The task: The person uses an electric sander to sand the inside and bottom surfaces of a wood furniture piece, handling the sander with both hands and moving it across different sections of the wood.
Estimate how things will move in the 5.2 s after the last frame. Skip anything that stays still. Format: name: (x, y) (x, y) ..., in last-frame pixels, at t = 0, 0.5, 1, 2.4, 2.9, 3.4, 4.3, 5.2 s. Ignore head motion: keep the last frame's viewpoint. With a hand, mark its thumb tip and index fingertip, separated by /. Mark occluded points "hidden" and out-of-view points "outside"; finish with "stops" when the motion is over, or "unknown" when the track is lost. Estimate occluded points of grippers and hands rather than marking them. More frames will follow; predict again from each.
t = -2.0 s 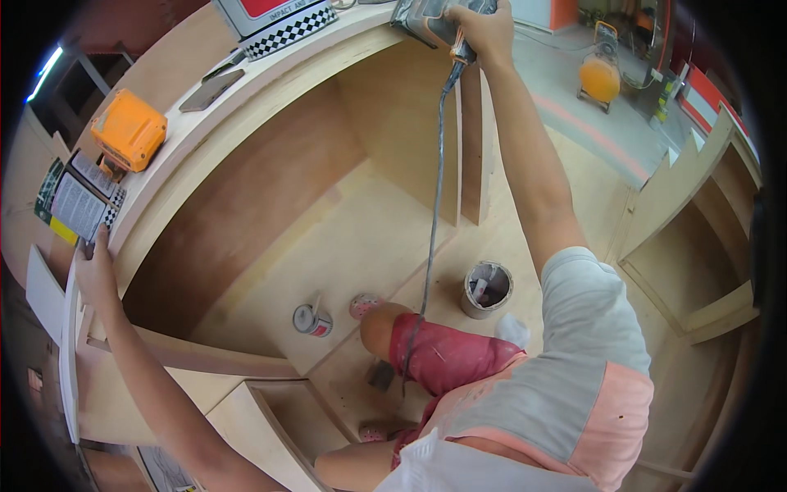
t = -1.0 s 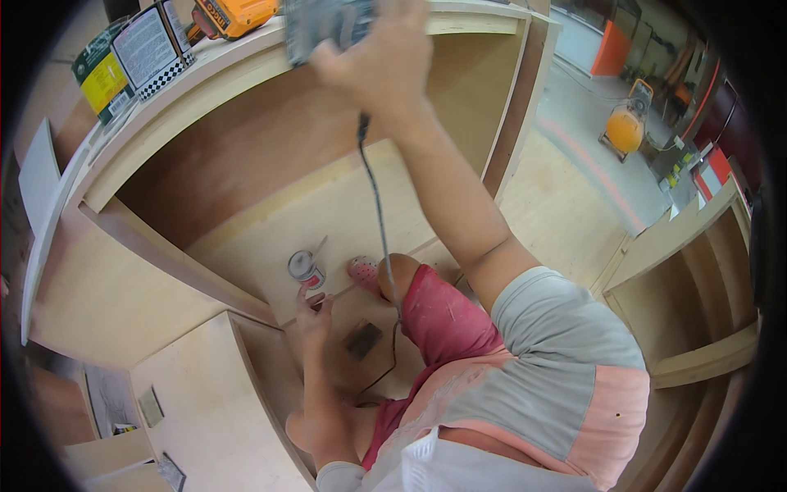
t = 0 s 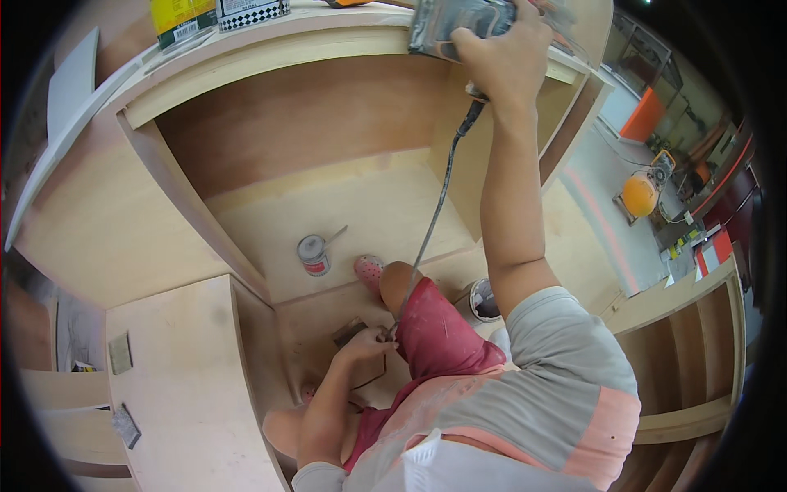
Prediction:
gray and orange corded electric sander: (460, 25) (477, 30) (445, 24) (147, 78) (136, 103) (179, 85) (133, 104) (121, 110)
left hand: (389, 347)/(386, 341) (216, 353)/(215, 367) (340, 443)/(326, 425) (164, 84)/(100, 68) (150, 107)/(76, 114) (199, 101)/(127, 76) (157, 111)/(85, 111) (141, 111)/(71, 121)
right hand: (470, 30)/outside (472, 38)/outside (445, 35)/(479, 5) (624, 114)/(625, 96) unknown

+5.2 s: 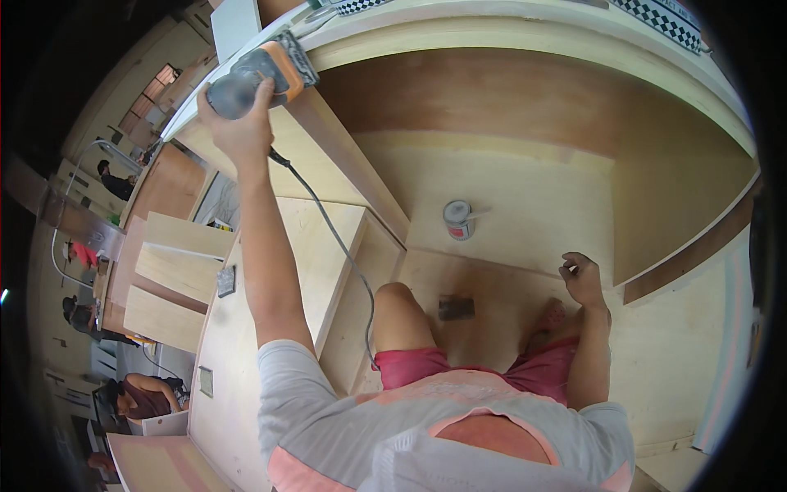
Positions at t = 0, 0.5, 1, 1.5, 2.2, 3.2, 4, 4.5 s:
gray and orange corded electric sander: (261, 77) (309, 54) (333, 45) (397, 19) (546, 26) (523, 22) (554, 35) (596, 36)
left hand: (276, 81)/(217, 84) (330, 71)/(252, 43) (358, 66)/(277, 27) (426, 47)/outside (594, 68)/(585, 4) (584, 54)/(593, 1) (543, 54)/outside (373, 23)/(364, 9)
right hand: (563, 270)/(565, 256) (554, 270)/(555, 257) (555, 275)/(556, 261) (556, 269)/(559, 253) (616, 51)/(606, 3) (623, 54)/(617, 6) (534, 43)/(603, 6) (588, 50)/(662, 8)

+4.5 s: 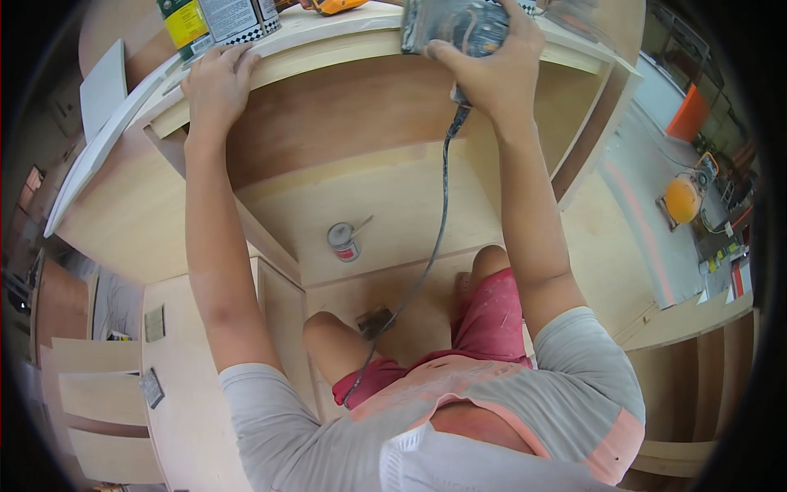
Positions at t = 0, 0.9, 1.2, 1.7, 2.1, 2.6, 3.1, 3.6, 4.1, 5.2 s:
gray and orange corded electric sander: (455, 27) (485, 33) (380, 32) (305, 53) (367, 38) (286, 56) (436, 40) (382, 34) (419, 48) (430, 43)
left hand: (254, 56)/(246, 43) (288, 36)/(280, 31) (255, 123)/(247, 120) (270, 469)/(258, 481) (278, 484)/outside unknown
right hand: (449, 39)/outside (489, 40)/outside (389, 36)/outside (291, 8)/outside outside (284, 28)/outside (459, 10)/outside (418, 7)/outside (438, 53)/outside (451, 39)/outside

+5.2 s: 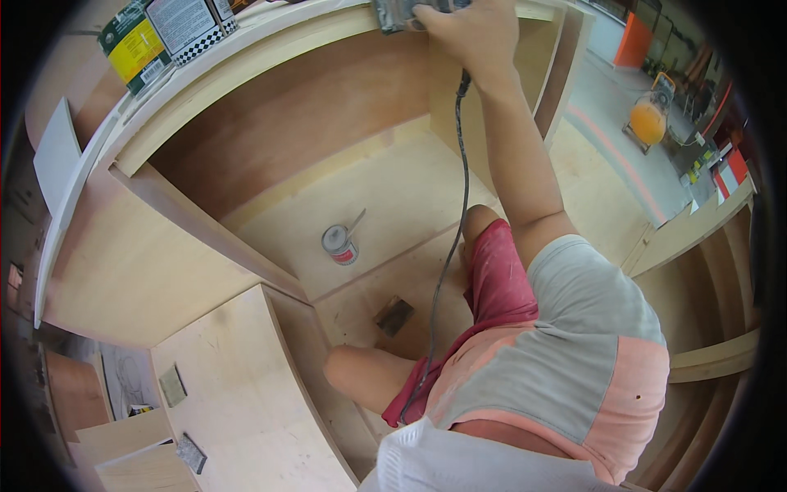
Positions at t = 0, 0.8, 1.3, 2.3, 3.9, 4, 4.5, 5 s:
gray and orange corded electric sander: (412, 11) (369, 11) (361, 28) outside (400, 18) (378, 18) (353, 12) (270, 35)
left hand: outside outside outside (433, 45)/outside (412, 45)/(391, 2) (397, 49)/(366, 15) (371, 9)/outside (299, 52)/(226, 8)
right hand: (432, 5)/outside outside (385, 27)/outside outside outside outside (350, 4)/outside (475, 114)/(473, 101)

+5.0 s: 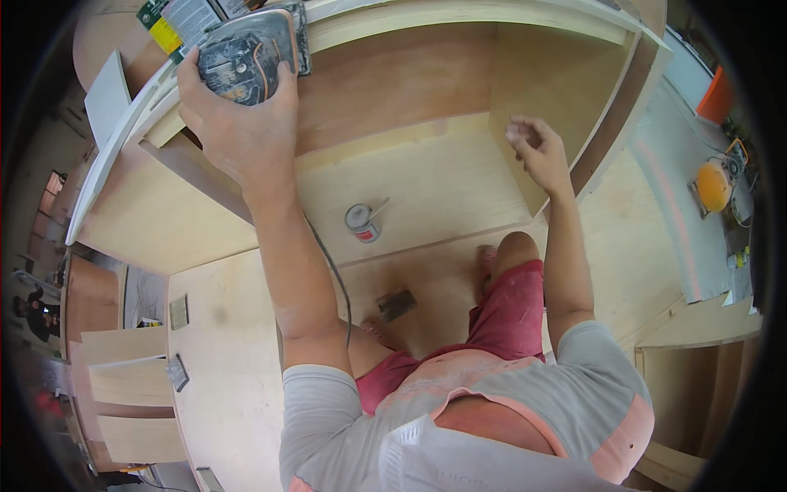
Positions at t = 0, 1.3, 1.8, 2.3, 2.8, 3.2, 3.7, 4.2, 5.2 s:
gray and orange corded electric sander: (252, 55) (304, 45) (313, 38) (285, 39) (315, 17) (332, 22) (326, 23) (183, 116) (157, 164)
left hand: (289, 64)/(203, 40) (295, 85)/(289, 21) (291, 75)/(303, 12) (279, 72)/(265, 9) (317, 42)/outside (324, 44)/outside (331, 44)/outside (197, 126)/(152, 130) (154, 198)/(160, 172)
right hand: (506, 134)/(509, 118) (476, 205)/(478, 193) (475, 209)/(476, 198) (474, 216)/(475, 204) (464, 221)/(465, 208) (462, 225)/(462, 212) (457, 225)/(456, 212) (465, 226)/(464, 213) (457, 226)/(456, 213)

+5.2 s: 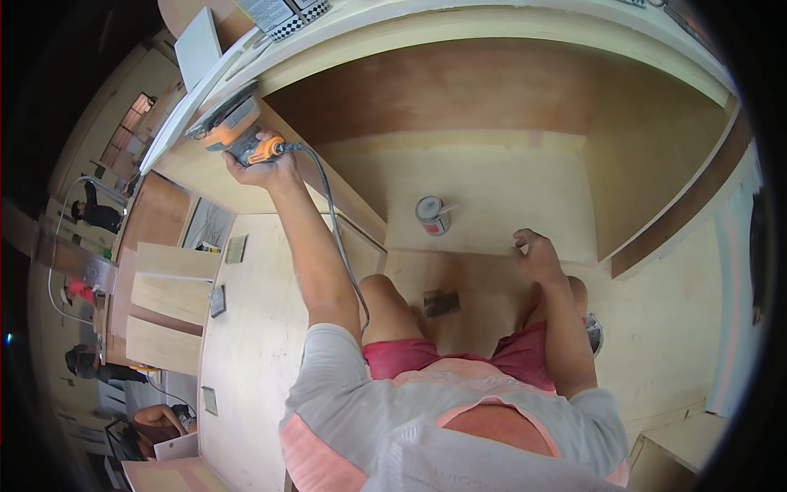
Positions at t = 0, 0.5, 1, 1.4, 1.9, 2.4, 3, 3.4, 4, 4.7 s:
gray and orange corded electric sander: (231, 127) (264, 105) (347, 70) (421, 51) (545, 49) (513, 32) (711, 114) (708, 93) (695, 71) (659, 42)
left hand: (224, 157)/(233, 133) (256, 139)/(271, 111) (334, 107)/(348, 84) (413, 91)/(415, 86) (528, 90)/(500, 71) (328, 85)/(294, 63) (279, 73)/(251, 56) (293, 50)/(267, 41) (288, 52)/(269, 41) (284, 48)/(265, 42)
right hand: (514, 250)/(518, 236) (510, 249)/(512, 236) (484, 224)/(489, 199) (467, 117)/(464, 90) (556, 96)/(586, 74) (512, 82)/(566, 76) (730, 149)/(724, 127) unknown

